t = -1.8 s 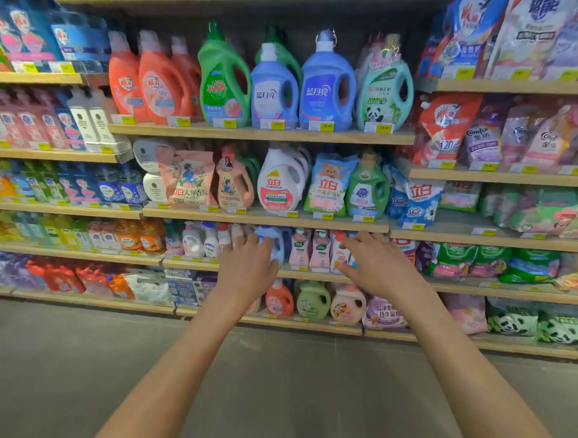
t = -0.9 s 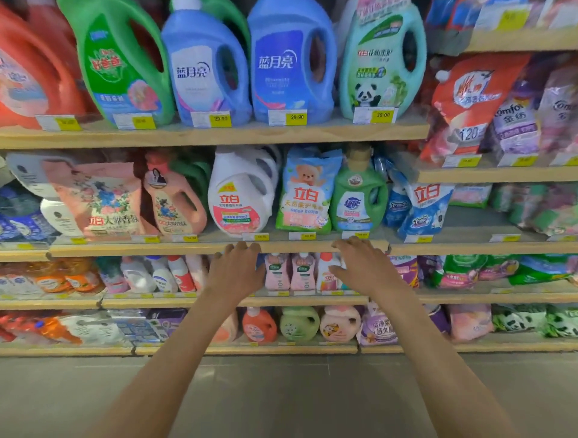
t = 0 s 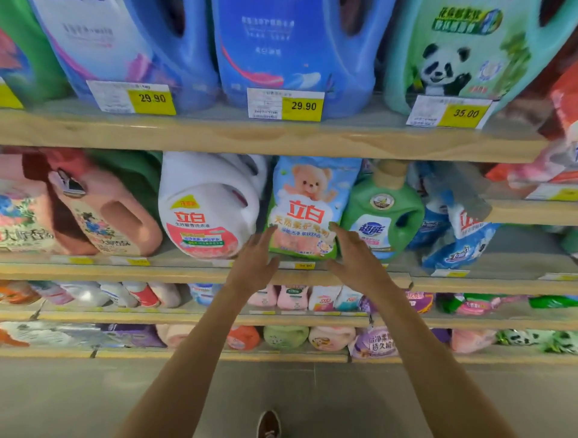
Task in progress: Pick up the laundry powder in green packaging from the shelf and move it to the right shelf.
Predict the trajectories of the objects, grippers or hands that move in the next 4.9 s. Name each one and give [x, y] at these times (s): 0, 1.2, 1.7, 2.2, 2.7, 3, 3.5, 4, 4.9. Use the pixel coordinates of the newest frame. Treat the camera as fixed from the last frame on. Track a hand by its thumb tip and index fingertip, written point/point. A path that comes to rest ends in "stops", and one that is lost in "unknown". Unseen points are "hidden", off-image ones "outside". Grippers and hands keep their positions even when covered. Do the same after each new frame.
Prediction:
green and blue laundry powder bag with teddy bear: [307, 208] [304, 215] [303, 216] [300, 219] [300, 254] [302, 280] [347, 379] outside outside
left hand: [276, 257]/[274, 227] [290, 246]/[272, 204] [290, 256]/[270, 208] [288, 257]/[267, 216] [289, 293]/[268, 252] [288, 321]/[264, 272] outside/[282, 343] outside outside/[571, 428]
right hand: [324, 261]/[332, 223] [314, 236]/[326, 206] [316, 236]/[326, 205] [326, 234]/[327, 204] [331, 270]/[331, 239] [334, 294]/[354, 251] [381, 410]/[384, 359] outside outside

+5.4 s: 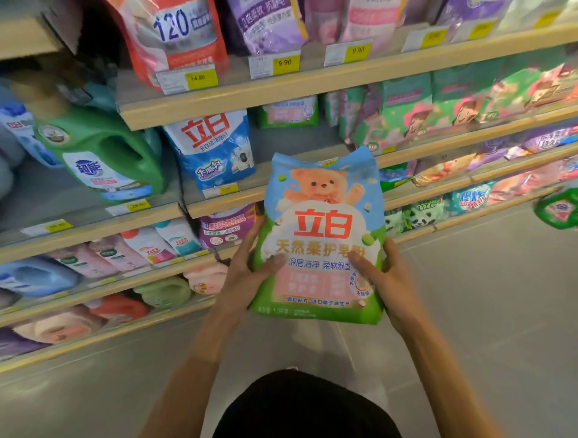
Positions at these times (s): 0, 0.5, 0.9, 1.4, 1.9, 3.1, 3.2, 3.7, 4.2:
green and blue laundry powder bag with teddy bear: [322, 240] [424, 175] [378, 155] [328, 127] [323, 119] [319, 123] [319, 123] [317, 122] [316, 116]
left hand: [286, 258]/[266, 219] [357, 216]/[322, 195] [341, 197]/[303, 179] [306, 173]/[276, 144] [303, 144]/[274, 118] [300, 137]/[280, 115] [301, 139]/[283, 115] [297, 149]/[281, 115] [296, 159]/[280, 128]
right hand: [351, 255]/[362, 231] [402, 203]/[397, 196] [368, 177]/[373, 168] [342, 161]/[348, 140] [331, 136]/[342, 124] [325, 135]/[339, 112] [326, 137]/[339, 115] [327, 141]/[339, 111] [337, 147]/[341, 124]

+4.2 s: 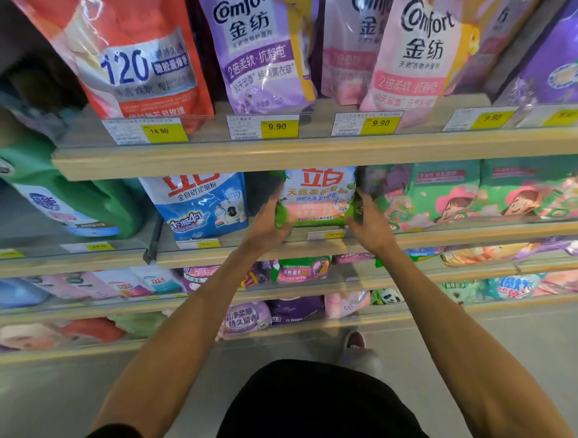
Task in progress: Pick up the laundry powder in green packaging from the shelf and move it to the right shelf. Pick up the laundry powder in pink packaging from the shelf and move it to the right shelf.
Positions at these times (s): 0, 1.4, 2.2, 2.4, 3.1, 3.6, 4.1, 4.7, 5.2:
left hand: [292, 226]/[281, 186] outside unknown
right hand: [345, 220]/[357, 192] outside/[120, 389] outside outside outside outside outside outside outside

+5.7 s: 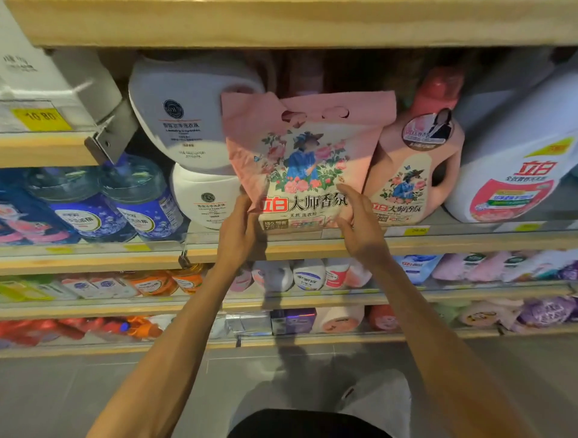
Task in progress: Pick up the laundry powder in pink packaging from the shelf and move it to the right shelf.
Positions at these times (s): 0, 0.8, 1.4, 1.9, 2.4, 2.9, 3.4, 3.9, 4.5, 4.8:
pink laundry powder bag with floral lady picture: [305, 164] [298, 154] [266, 187] [269, 301] outside hidden hidden hidden hidden hidden
left hand: [254, 209]/[255, 206] [236, 193]/[244, 201] [184, 221]/[198, 224] [145, 333]/[175, 342] outside unknown
right hand: [340, 216]/[341, 186] [338, 208]/[340, 180] [309, 260]/[329, 203] [344, 418]/[368, 337] unknown

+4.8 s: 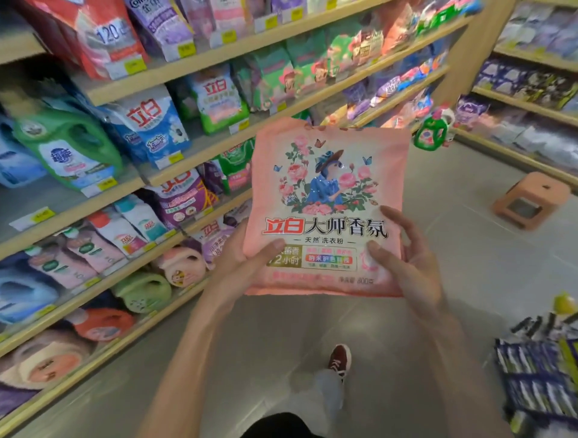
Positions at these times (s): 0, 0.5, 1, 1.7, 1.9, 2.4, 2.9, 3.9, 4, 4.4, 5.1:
pink laundry powder bag with floral lady picture: [325, 210] [429, 115] [484, 66] [495, 15] [483, 5] outside outside outside stops
left hand: [285, 241]/[275, 216] [388, 142]/[383, 129] [447, 86]/[433, 81] [488, 41]/[461, 16] [473, 30]/[454, 12] [447, 9]/outside outside outside outside outside outside
right hand: [368, 249]/[379, 215] [460, 143]/[472, 116] [509, 87]/[516, 65] [510, 33]/[512, 17] [499, 24]/[499, 6] [472, 11]/outside outside outside outside stops

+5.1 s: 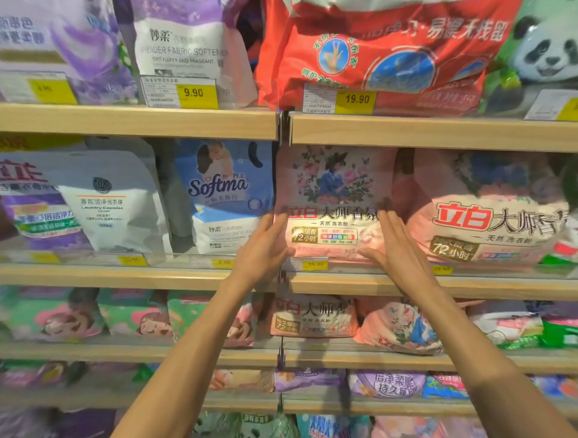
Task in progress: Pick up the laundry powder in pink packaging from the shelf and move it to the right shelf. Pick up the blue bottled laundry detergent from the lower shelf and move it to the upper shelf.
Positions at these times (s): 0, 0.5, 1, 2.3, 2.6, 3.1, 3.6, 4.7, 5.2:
left hand: [298, 247]/[287, 212] [274, 267]/[276, 241] [276, 334]/[273, 298] unknown
right hand: [359, 250]/[383, 210] [365, 264]/[374, 229] [364, 358]/[368, 319] unknown

